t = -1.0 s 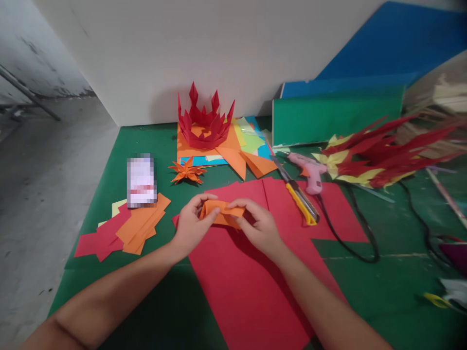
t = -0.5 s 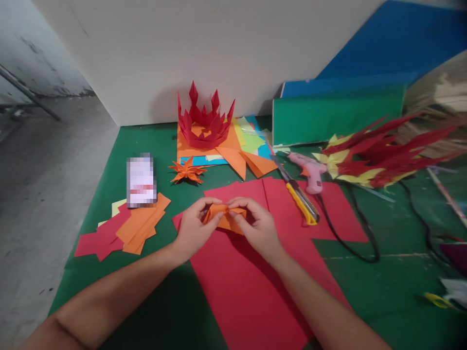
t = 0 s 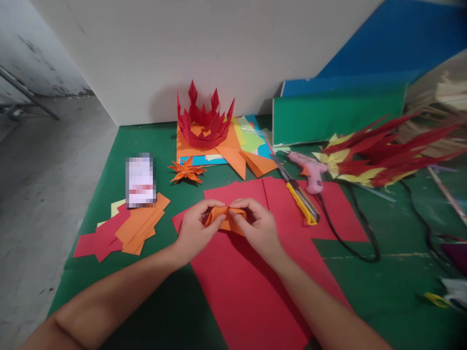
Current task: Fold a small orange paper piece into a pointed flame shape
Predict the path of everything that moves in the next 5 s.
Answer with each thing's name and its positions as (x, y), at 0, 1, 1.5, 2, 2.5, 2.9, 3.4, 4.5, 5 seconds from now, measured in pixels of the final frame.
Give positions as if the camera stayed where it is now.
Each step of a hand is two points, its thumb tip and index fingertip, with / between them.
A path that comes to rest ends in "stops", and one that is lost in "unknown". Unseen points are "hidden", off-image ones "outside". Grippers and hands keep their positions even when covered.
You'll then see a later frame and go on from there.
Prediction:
small folded orange paper piece: (225, 218) (225, 219) (225, 218) (226, 218) (225, 219) (225, 219) (225, 220) (220, 206) (218, 206)
left hand: (222, 215)/(223, 207) (221, 216)/(219, 206) (222, 213)/(217, 205) (222, 214)/(217, 205) (221, 216)/(218, 205) (221, 217)/(217, 206) (222, 219)/(218, 209) (211, 203)/(215, 205) (212, 204)/(216, 201)
right hand: (233, 210)/(232, 210) (233, 214)/(230, 213) (233, 212)/(231, 211) (232, 212)/(232, 212) (230, 212)/(231, 213) (229, 214)/(229, 212) (233, 215)/(238, 199) (227, 215)/(226, 198) (231, 210)/(232, 213)

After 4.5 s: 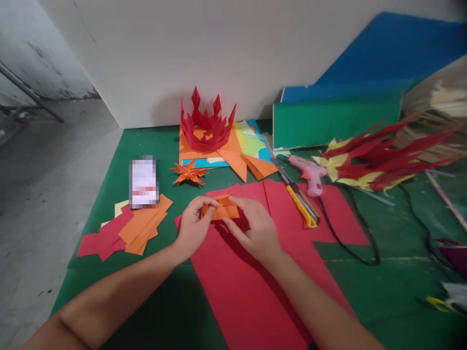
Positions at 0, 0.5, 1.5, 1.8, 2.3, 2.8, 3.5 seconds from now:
left hand: (213, 204)/(217, 206) (214, 206)/(218, 203) (213, 204)/(216, 199) (214, 204)/(216, 199) (218, 209)/(215, 199) stops
right hand: (229, 217)/(228, 200) (233, 212)/(234, 215) (230, 217)/(226, 223) (230, 218)/(226, 223) (230, 218)/(225, 223) (233, 215)/(226, 217) (229, 221)/(232, 203)

